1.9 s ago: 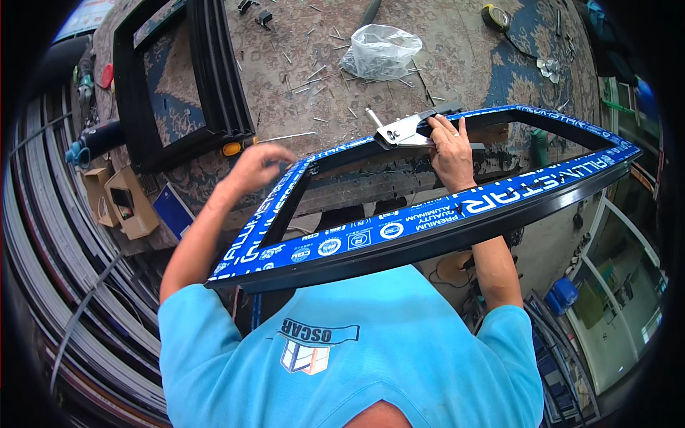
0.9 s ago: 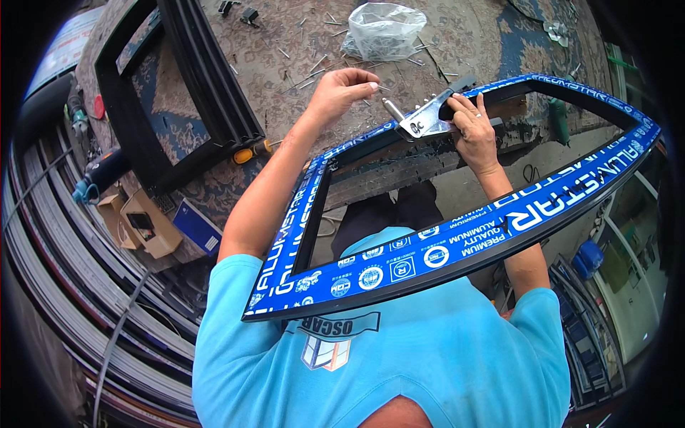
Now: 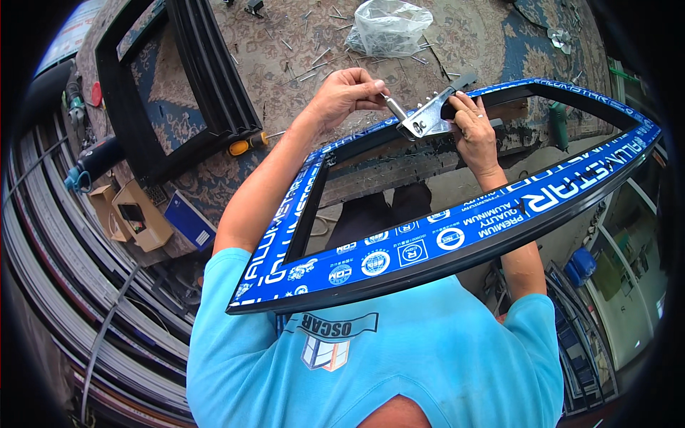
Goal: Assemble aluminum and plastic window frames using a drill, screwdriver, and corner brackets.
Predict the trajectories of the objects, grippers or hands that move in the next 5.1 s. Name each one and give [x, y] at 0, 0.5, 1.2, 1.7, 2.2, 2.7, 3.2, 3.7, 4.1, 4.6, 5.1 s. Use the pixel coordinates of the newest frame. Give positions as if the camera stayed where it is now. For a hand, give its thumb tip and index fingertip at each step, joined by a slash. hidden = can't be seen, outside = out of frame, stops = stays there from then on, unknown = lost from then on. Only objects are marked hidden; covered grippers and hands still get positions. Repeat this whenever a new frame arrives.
black window frame with blue film: [439, 179] [436, 160] [456, 173] [424, 152] [449, 197] [400, 159] [403, 148] [397, 187] [383, 145] [402, 112] [410, 137]
silver hand rivet gun: [435, 112] [431, 119] [430, 136] [418, 124] [431, 144] [418, 221] [397, 220] [399, 232] [388, 208] [373, 207] [379, 210]
small silver rivet: [383, 95] [384, 110] hidden hidden hidden hidden hidden hidden hidden hidden hidden
left hand: [378, 79]/[372, 86] [383, 100]/[376, 105] [372, 113]/[375, 115] [276, 193]/[301, 161] [272, 237]/[311, 196] [292, 184]/[292, 178] [286, 188]/[283, 178] [285, 185]/[291, 177] [294, 164]/[299, 165] [281, 169]/[286, 148] [315, 152]/[308, 157]
right hand: [452, 120]/[457, 119] [451, 132]/[440, 95] [443, 132]/[435, 107] [433, 132]/[434, 106] [451, 139]/[454, 108] [389, 193]/[388, 186] [357, 178]/[356, 187] [365, 178]/[367, 168] [370, 182]/[371, 176] [378, 183]/[360, 181] [369, 171]/[366, 175]

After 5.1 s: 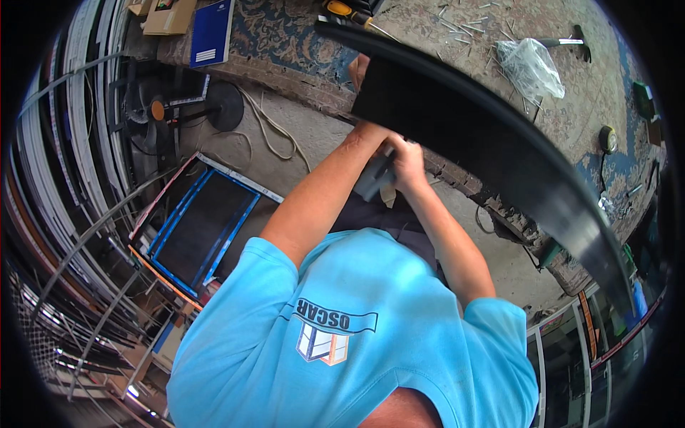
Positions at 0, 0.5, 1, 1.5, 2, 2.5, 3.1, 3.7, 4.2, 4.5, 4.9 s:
black window frame with blue film: [487, 134] [494, 122] [500, 120] [516, 131] [541, 130] [593, 143] [563, 174] [546, 241] [532, 119] outside outside
silver hand rivet gun: [380, 169] [407, 152] [395, 159] [479, 151] [510, 90] [520, 107] stops
left hand: [407, 67]/[393, 66] [397, 57]/[383, 53] [376, 63]/[367, 57] [380, 58]/[378, 51] [349, 19]/[381, 25] outside [496, 76]/[480, 44] [416, 151]/[408, 118] [338, 116]/[320, 89] [297, 27]/[282, 21] outside
right hand: [395, 135]/[387, 136] [410, 148]/[395, 141] [407, 122]/[378, 126] [456, 153]/[468, 150] [489, 123]/[505, 99] [520, 167]/[526, 130] [506, 205]/[510, 174] [527, 203]/[508, 204] [518, 190]/[538, 178] [447, 1]/outside outside

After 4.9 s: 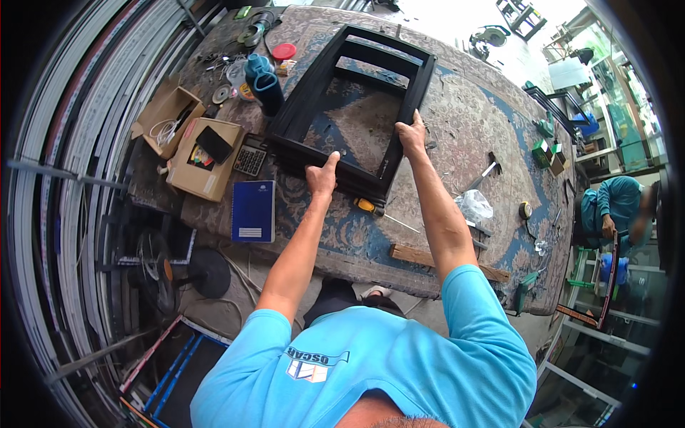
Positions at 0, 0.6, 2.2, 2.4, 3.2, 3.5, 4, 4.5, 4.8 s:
black window frame with blue film: [355, 105] [345, 106] [314, 96] stops
left hand: [325, 156]/[320, 169] [328, 157]/[323, 178] [387, 279]/[383, 275] [393, 291]/[389, 287] [407, 372]/[407, 367] outside outside outside outside
right hand: [387, 123]/[400, 104] [384, 122]/[393, 109] [334, 391]/[333, 389] [302, 390]/[299, 388] [318, 427]/[318, 426] [300, 425]/[299, 422] outside outside outside

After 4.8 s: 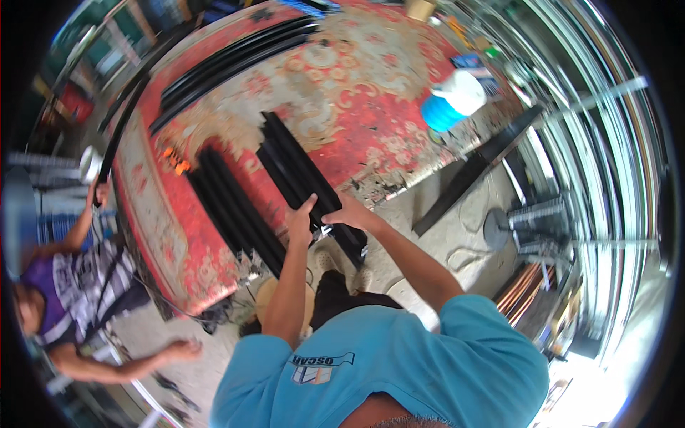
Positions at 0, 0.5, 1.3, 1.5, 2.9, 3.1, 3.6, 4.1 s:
bundle of black aluminum profiles: [310, 184] [388, 219] [509, 339] [514, 344] [480, 420] [479, 423] [472, 419] [465, 418]
left hand: [314, 196]/[305, 192] [390, 235]/[376, 221] [499, 332]/[491, 335] [506, 342]/[498, 345] [481, 421]/[477, 418] [478, 423]/[474, 421] [477, 420]/[472, 414] [488, 407]/[489, 417]
right hand: [323, 217]/[322, 196] [408, 265]/[406, 240] [487, 368]/[497, 353] [493, 370]/[501, 359] [478, 423]/[474, 424] [478, 425]/[475, 426] [467, 427]/outside [461, 423]/[466, 423]

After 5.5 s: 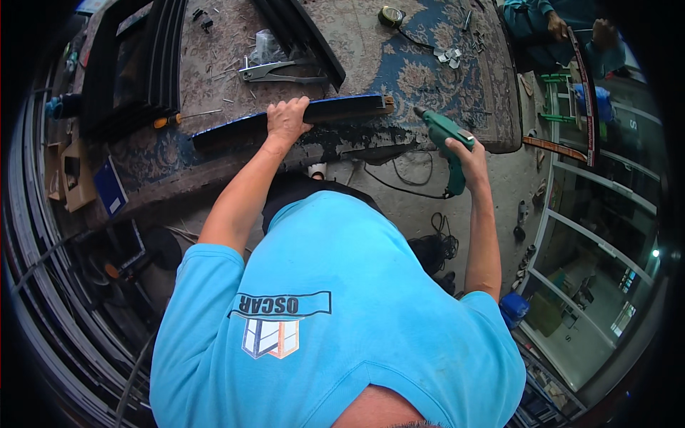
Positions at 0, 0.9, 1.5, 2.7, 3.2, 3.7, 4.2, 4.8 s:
green electric drill: [449, 139] [433, 113] [421, 94] [429, 111] [429, 120] [426, 120] [422, 111] [400, 103]
right hand: [448, 139]/[449, 131] [426, 113]/[432, 109] [409, 92]/[422, 90] [420, 108]/[429, 110] [421, 120]/[430, 114] [418, 121]/[427, 112] [412, 112]/[427, 107] [392, 116]/[404, 98]

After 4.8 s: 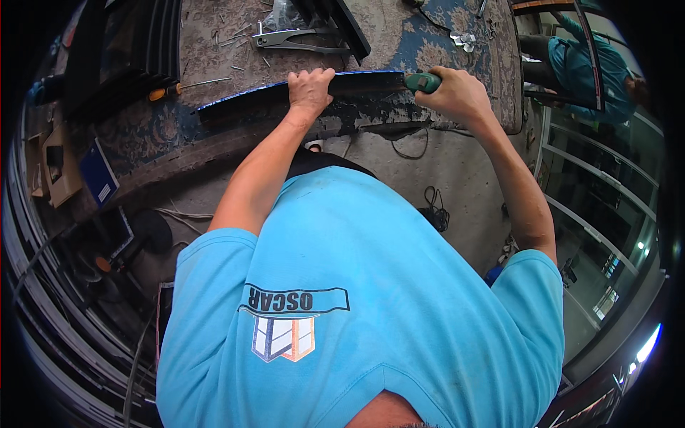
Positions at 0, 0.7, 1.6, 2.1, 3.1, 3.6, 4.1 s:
black profile with blue film: [302, 88] [307, 89] [306, 87] [302, 86] [315, 84] [320, 83] [329, 84]
green electric drill: [428, 83] [458, 98] [250, 94] [251, 95] [208, 103] [249, 102] [249, 110]
left hand: [326, 94]/[328, 80] [303, 104]/[292, 84] [287, 71]/[313, 61] [284, 67]/[310, 53] [280, 73]/[297, 56] [302, 80]/[315, 74] [353, 91]/[345, 92]
right hand: [422, 95]/[432, 79] [455, 92]/[461, 93] [247, 113]/[260, 81] [246, 114]/[260, 80] [209, 121]/[225, 93] [247, 122]/[254, 85] [251, 131]/[255, 93]

